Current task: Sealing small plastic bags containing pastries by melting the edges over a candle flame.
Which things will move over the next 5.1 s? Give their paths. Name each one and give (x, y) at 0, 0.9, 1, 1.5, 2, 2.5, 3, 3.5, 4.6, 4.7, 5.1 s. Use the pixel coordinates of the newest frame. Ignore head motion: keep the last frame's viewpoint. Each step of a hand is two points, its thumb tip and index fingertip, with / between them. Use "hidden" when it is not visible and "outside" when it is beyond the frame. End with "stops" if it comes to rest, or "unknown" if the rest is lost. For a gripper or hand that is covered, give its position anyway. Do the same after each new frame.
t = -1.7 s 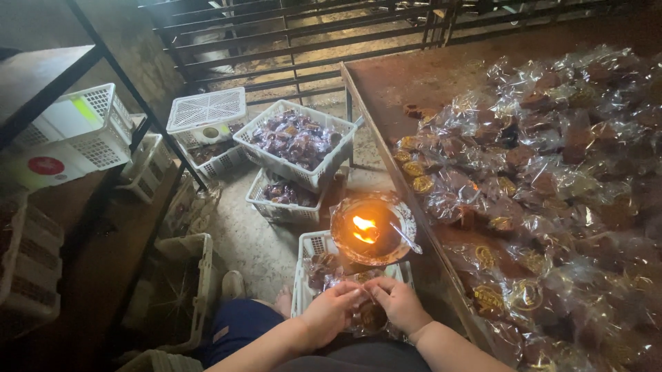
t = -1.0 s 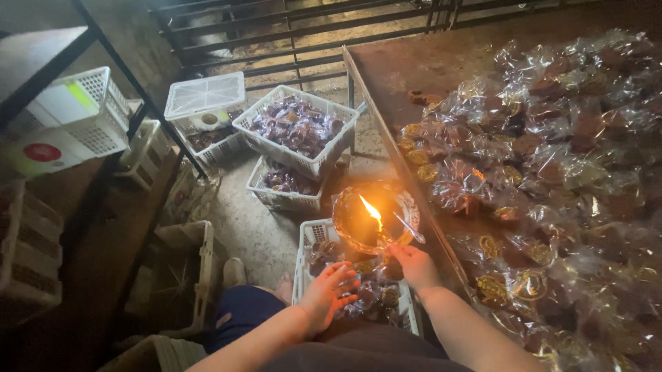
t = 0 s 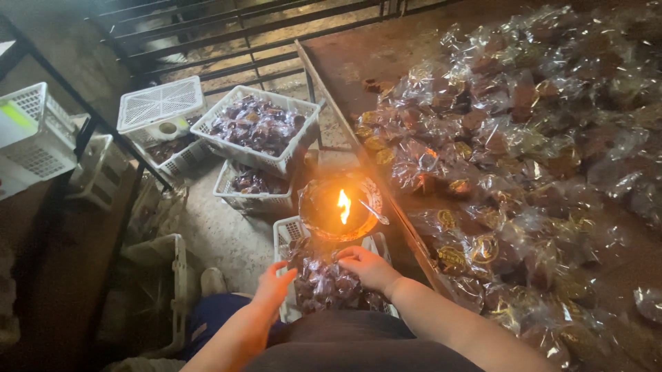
pastry in clear plastic bag: hidden hidden hidden hidden (447, 209) (323, 263) (330, 272) (335, 271) hidden hidden hidden
left hand: (292, 269)/(287, 264) (242, 303)/(226, 295) (244, 304)/(229, 296) (238, 304)/(221, 304) (233, 304)/(217, 303) (322, 250)/(334, 241) (322, 256)/(328, 259) (304, 253)/(303, 251) (319, 275)/(309, 261) (317, 275)/(315, 263) (327, 265)/(328, 257)
right hand: (342, 260)/(337, 258) (475, 290)/(505, 260) (472, 275)/(497, 249) (465, 241)/(484, 231) (447, 217)/(449, 199) (321, 276)/(316, 246) (332, 254)/(335, 252) (335, 255)/(331, 264) (396, 213)/(383, 204) (416, 215)/(405, 202) (403, 184)/(392, 203)

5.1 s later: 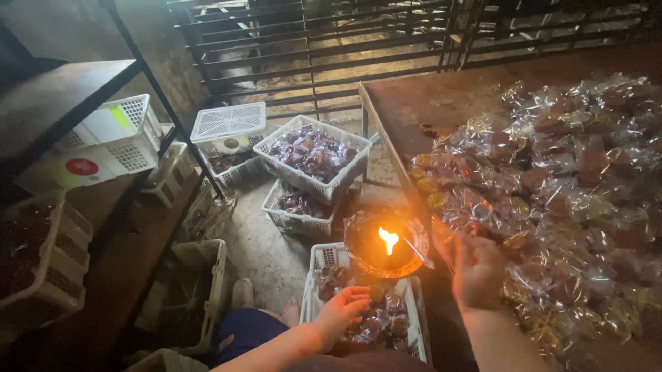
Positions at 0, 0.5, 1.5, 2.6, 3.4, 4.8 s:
pastry in clear plastic bag: (455, 243) (371, 292) (390, 284) hidden hidden hidden
pastry in clear plastic bag: hidden hidden hidden (475, 257) (372, 315) (377, 304)
left hand: (367, 301)/(369, 293) (370, 305)/(364, 296) (351, 280)/(353, 285) (358, 307)/(352, 296) (369, 294)/(377, 290) (369, 316)/(370, 304)
right hand: (462, 234)/(447, 251) (364, 298)/(366, 280) (398, 271)/(396, 274) (477, 251)/(474, 247) (374, 289)/(370, 297) (379, 287)/(383, 285)

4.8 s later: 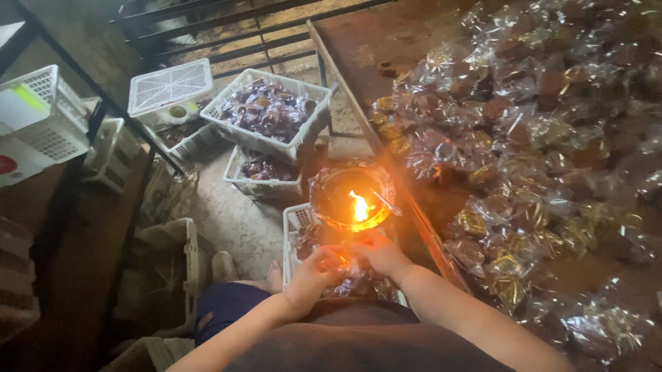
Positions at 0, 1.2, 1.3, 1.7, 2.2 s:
pastry in clear plastic bag: hidden (342, 273) (343, 273) (341, 274) (371, 240)
left hand: (343, 273)/(343, 261) (340, 259)/(337, 253) (340, 258)/(338, 263) (330, 250)/(330, 247) (329, 248)/(328, 244)
right hand: (349, 244)/(354, 241) (342, 255)/(340, 248) (345, 250)/(343, 261) (337, 265)/(333, 268) (367, 225)/(378, 230)

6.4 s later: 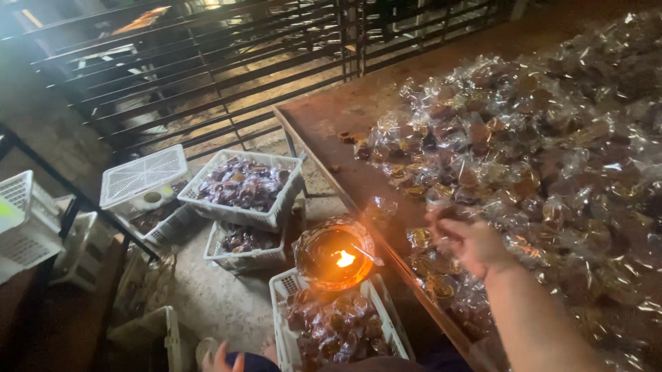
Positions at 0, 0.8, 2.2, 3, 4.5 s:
pastry in clear plastic bag: (445, 219) (345, 337) (358, 326) hidden hidden
left hand: (247, 338)/(235, 335) (347, 324)/(356, 327) (360, 345)/(352, 323) (328, 329)/(316, 316) (351, 326)/(356, 319)
right hand: (440, 224)/(440, 212) (352, 331)/(354, 319) (360, 324)/(356, 319) (418, 296)/(430, 282) (354, 322)/(349, 320)

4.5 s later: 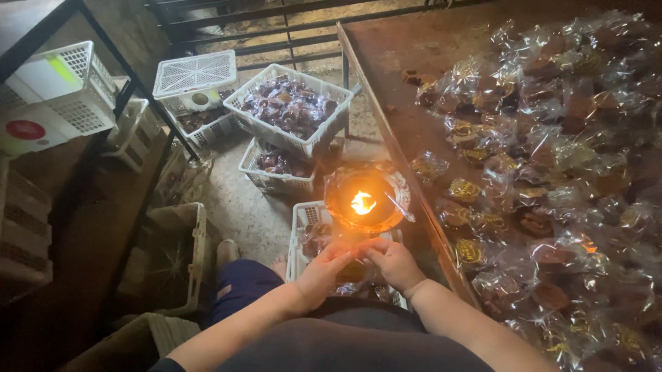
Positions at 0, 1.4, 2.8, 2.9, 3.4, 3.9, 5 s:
pastry in clear plastic bag: (455, 215) (455, 215) (356, 268) (359, 269) (366, 252) (364, 259) hidden
left hand: (356, 252)/(362, 247) (352, 274)/(353, 261) (354, 254)/(354, 249) (355, 254)/(355, 254) (334, 239)/(332, 236) (358, 266)/(353, 254) (337, 268)/(337, 260)
right hand: (359, 249)/(355, 248) (366, 251)/(371, 245) (362, 248)/(362, 246) (364, 251)/(366, 247) (365, 246)/(365, 244) (366, 239)/(362, 243) (442, 213)/(446, 205)

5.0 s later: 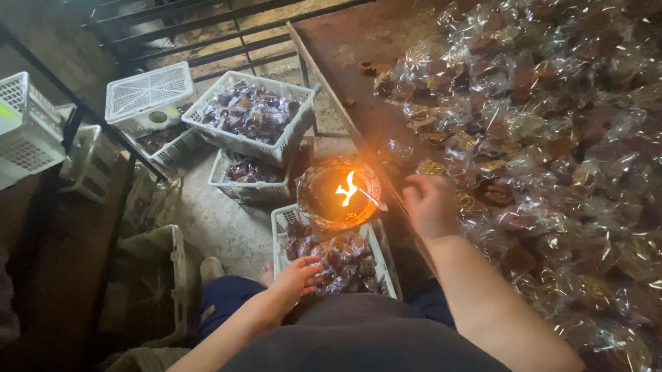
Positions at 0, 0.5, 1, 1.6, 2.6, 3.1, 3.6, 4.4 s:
pastry in clear plastic bag: hidden (390, 206) (332, 261) (336, 255) (336, 262) hidden hidden hidden
pastry in clear plastic bag: (439, 233) (439, 233) (439, 233) (439, 233) (439, 233) (433, 224) (396, 208) (340, 256)
left hand: (319, 266)/(318, 259) (318, 247)/(335, 246) (335, 260)/(327, 247) (316, 237)/(312, 234) (332, 271)/(335, 249) (306, 257)/(295, 241) (325, 249)/(328, 240) (333, 253)/(333, 246)
right hand: (407, 196)/(411, 188) (380, 208)/(382, 195) (343, 240)/(341, 239) (343, 241)/(342, 240) (336, 255)/(341, 246) (447, 231)/(419, 216) (390, 200)/(399, 191) (339, 246)/(339, 242)

